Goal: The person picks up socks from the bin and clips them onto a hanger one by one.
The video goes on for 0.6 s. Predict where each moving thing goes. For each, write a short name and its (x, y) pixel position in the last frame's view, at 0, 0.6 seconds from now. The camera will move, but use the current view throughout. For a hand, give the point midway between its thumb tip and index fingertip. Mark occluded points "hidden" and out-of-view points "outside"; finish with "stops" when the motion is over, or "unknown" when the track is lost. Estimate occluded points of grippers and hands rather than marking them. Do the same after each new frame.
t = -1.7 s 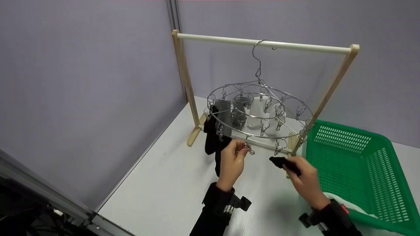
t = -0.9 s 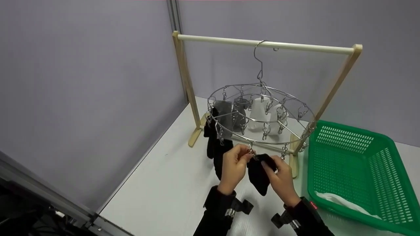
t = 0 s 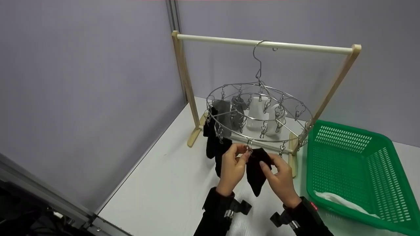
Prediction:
black sock: (257, 170) (241, 163)
left hand: (248, 151) (232, 144)
right hand: (263, 161) (296, 139)

